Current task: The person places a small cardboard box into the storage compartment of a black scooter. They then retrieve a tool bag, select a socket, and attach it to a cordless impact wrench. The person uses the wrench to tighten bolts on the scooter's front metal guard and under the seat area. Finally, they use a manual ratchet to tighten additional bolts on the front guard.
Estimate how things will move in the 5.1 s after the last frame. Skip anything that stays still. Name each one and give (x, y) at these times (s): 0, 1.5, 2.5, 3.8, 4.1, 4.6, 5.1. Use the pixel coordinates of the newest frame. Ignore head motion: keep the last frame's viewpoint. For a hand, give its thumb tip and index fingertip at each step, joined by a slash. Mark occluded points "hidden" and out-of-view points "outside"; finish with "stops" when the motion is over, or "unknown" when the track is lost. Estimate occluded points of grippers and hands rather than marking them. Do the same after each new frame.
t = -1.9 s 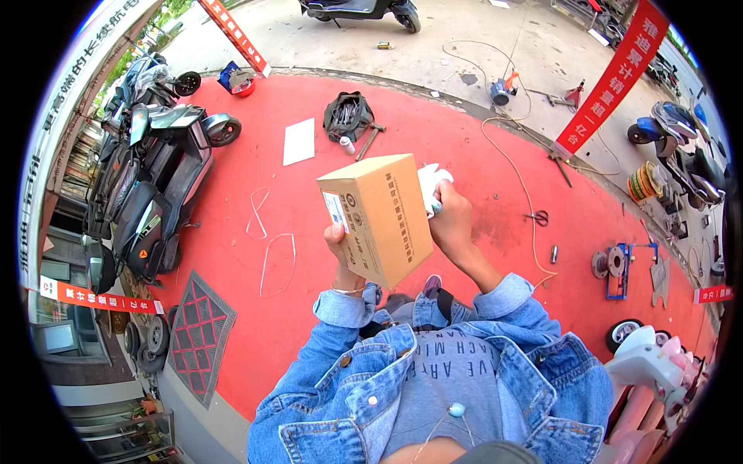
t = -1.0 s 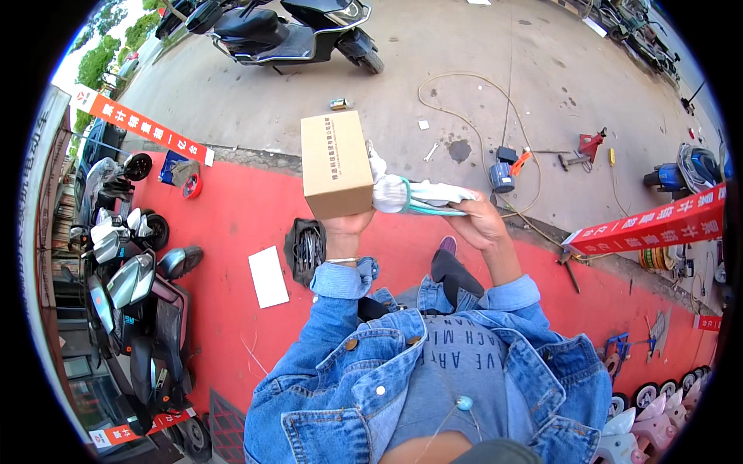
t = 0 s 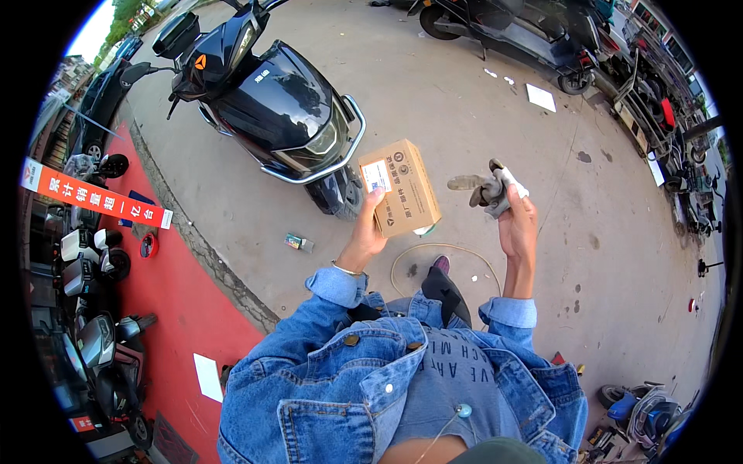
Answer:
small cardboard box: (399, 188) (284, 96) (276, 106) stops
white work glove with green cuff: (423, 230) (302, 94) (288, 110) stops
left hand: (376, 186)/(400, 177) (280, 92)/(285, 103) (273, 72)/(272, 72) (250, 42)/(255, 47) (256, 53)/(259, 53) (248, 53)/(250, 58) (224, 52)/(229, 50)
right hand: (515, 185)/(495, 176) (313, 39)/(310, 45) (276, 77)/(280, 80) (241, 57)/(234, 60) (237, 49)/(237, 46) (215, 53)/(224, 55) (223, 66)/(235, 62)

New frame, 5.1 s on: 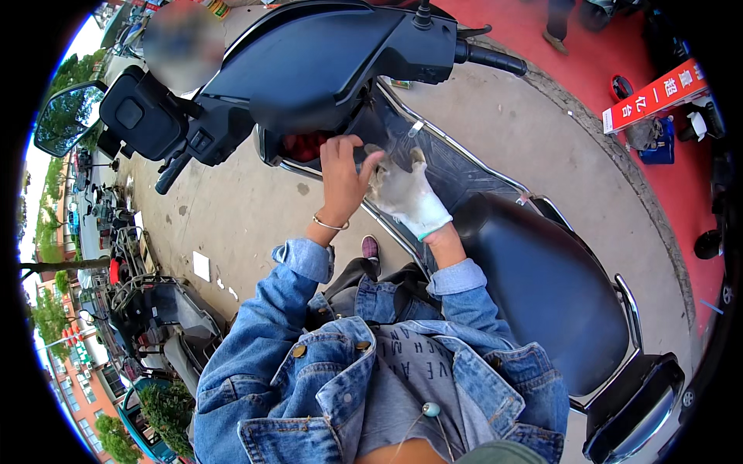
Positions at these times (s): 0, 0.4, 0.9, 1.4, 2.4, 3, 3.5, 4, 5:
white work glove with green cuff: (400, 199) (400, 199) (400, 199) (383, 190) (224, 257) (159, 176) (174, 106) (218, 40) outside
left hand: (377, 145)/(360, 147) (431, 257)/(424, 252) (391, 203)/(389, 202) (364, 184)/(375, 185) (205, 258)/(214, 254) (157, 187)/(163, 185) (177, 109)/(185, 108) (219, 35)/(220, 41) outside
right hand: (420, 161)/(383, 160) (397, 173)/(378, 170) (430, 209)/(439, 208) (408, 217)/(416, 205) (238, 241)/(232, 239) (160, 174)/(161, 172) (178, 102)/(174, 102) (212, 45)/(217, 41) outside

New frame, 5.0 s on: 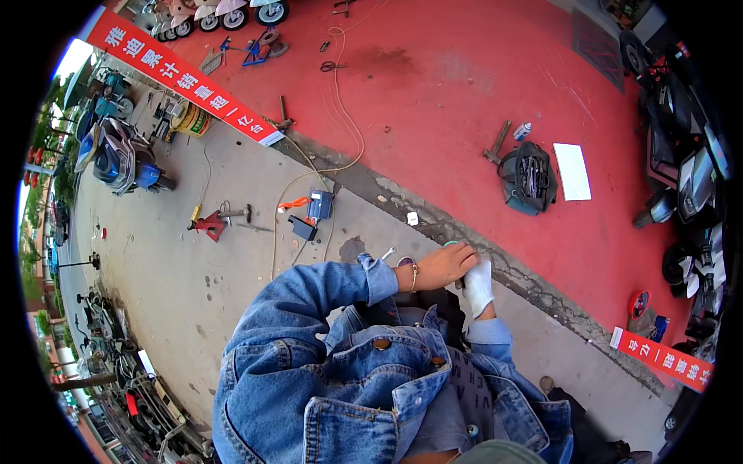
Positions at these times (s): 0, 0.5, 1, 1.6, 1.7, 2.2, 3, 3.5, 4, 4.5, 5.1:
white work glove with green cuff: (455, 251) (481, 106) hidden hidden hidden hidden hidden hidden hidden hidden hidden
left hand: (467, 266)/(476, 256) (476, 118)/(481, 114) (473, 121)/(474, 122) (520, 122)/(522, 129) (530, 134)/(525, 138) (526, 175)/(528, 174) (523, 177)/(521, 168) (515, 164)/(517, 166) (509, 168)/(514, 170) (527, 159)/(527, 161) (514, 176)/(516, 175)
right hand: (466, 252)/(461, 256) (479, 118)/(480, 111) (483, 114)/(488, 112) (518, 136)/(523, 136) (526, 146)/(530, 147) (539, 181)/(539, 181) (527, 182)/(529, 180) (521, 177)/(527, 183) (523, 188)/(527, 185) (522, 186)/(529, 184) (538, 189)/(540, 188)

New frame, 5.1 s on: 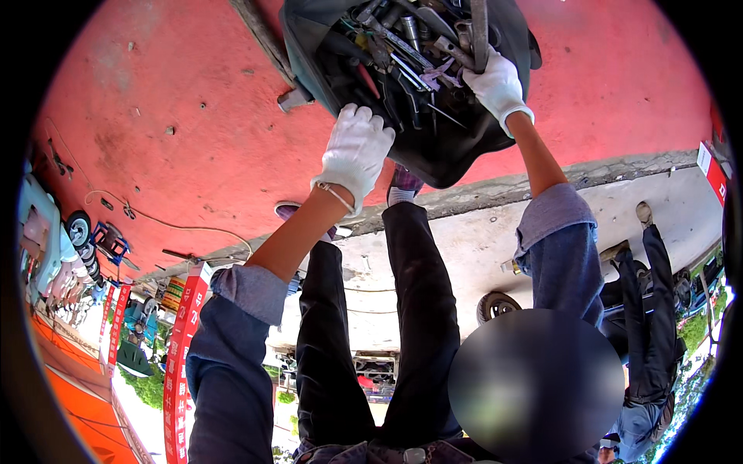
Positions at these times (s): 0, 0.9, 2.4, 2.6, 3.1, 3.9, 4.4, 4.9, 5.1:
dark green tool bag: (409, 75) (405, 63) (442, 67) (455, 57) (437, 53) (421, 57) (422, 51) (422, 51) hidden
long dark socket: hidden hidden hidden hidden hidden (486, 65) outside hidden hidden
left hand: (376, 152)/(380, 139) (359, 157)/(367, 149) (379, 141)/(383, 137) (379, 141)/(382, 136) (364, 151)/(367, 150) (384, 151)/(385, 130) unknown
right hand: (465, 68)/(470, 48) (426, 110)/(447, 72) (509, 24)/(527, 6) (518, 21)/(541, 23) (410, 21)/(414, 9) (504, 113)/(500, 101) outside unknown

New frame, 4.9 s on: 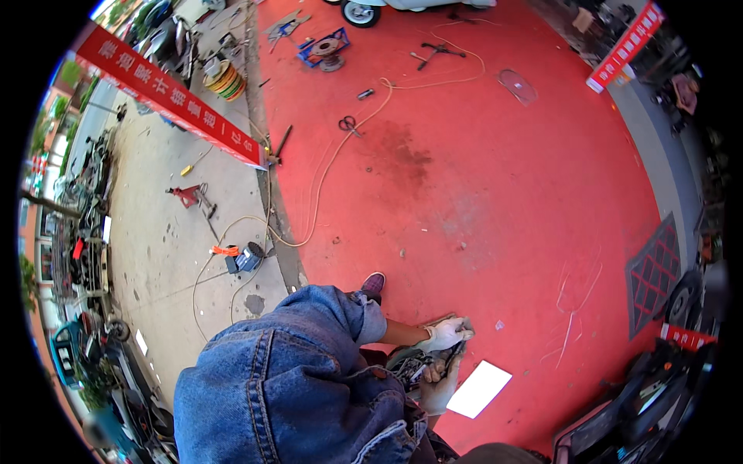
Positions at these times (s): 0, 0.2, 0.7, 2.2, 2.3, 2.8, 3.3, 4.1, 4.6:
long dark socket: (455, 351) (466, 284) (507, 129) (250, 24) (238, 25) (191, 48) (200, 38) (221, 32) (175, 68)
cordless impact wrench: hidden hidden hidden (228, 44) (228, 44) (228, 44) (228, 44) (222, 47) (159, 51)
left hand: (470, 333)/(469, 333) (475, 254)/(476, 261) (514, 124)/(522, 138) (248, 24)/(253, 23) (233, 26)/(237, 25) (190, 49)/(193, 48) (201, 36)/(203, 37) (221, 32)/(223, 32) (174, 62)/(175, 69)
right hand: (463, 357)/(448, 355) (480, 286)/(458, 292) (526, 131)/(522, 144) (374, 23)/(375, 24) (352, 18)/(353, 19) (260, 11)/(263, 12) (239, 20)/(239, 18) (221, 45)/(219, 44) (156, 46)/(153, 50)

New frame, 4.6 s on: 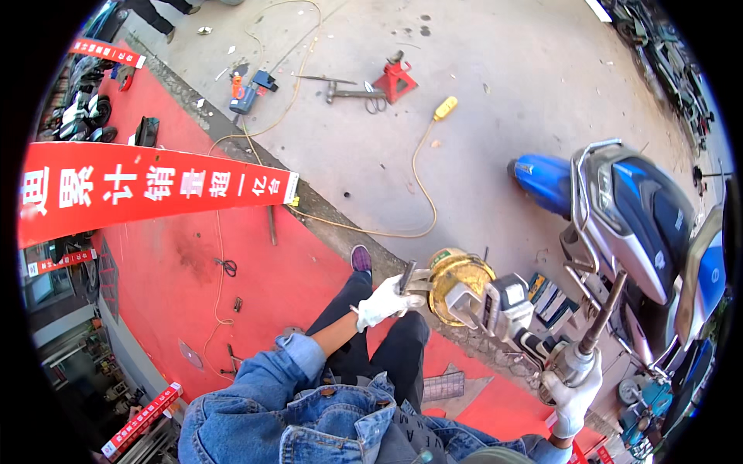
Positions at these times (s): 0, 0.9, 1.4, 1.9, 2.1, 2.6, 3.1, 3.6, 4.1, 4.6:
long dark socket: (406, 280) outside hidden hidden hidden hidden outside outside outside outside
cordless impact wrench: (548, 342) outside outside hidden hidden hidden hidden outside outside outside
left hand: (422, 301)/(429, 275) outside unknown
right hand: (549, 372)/(573, 346) outside outside unknown

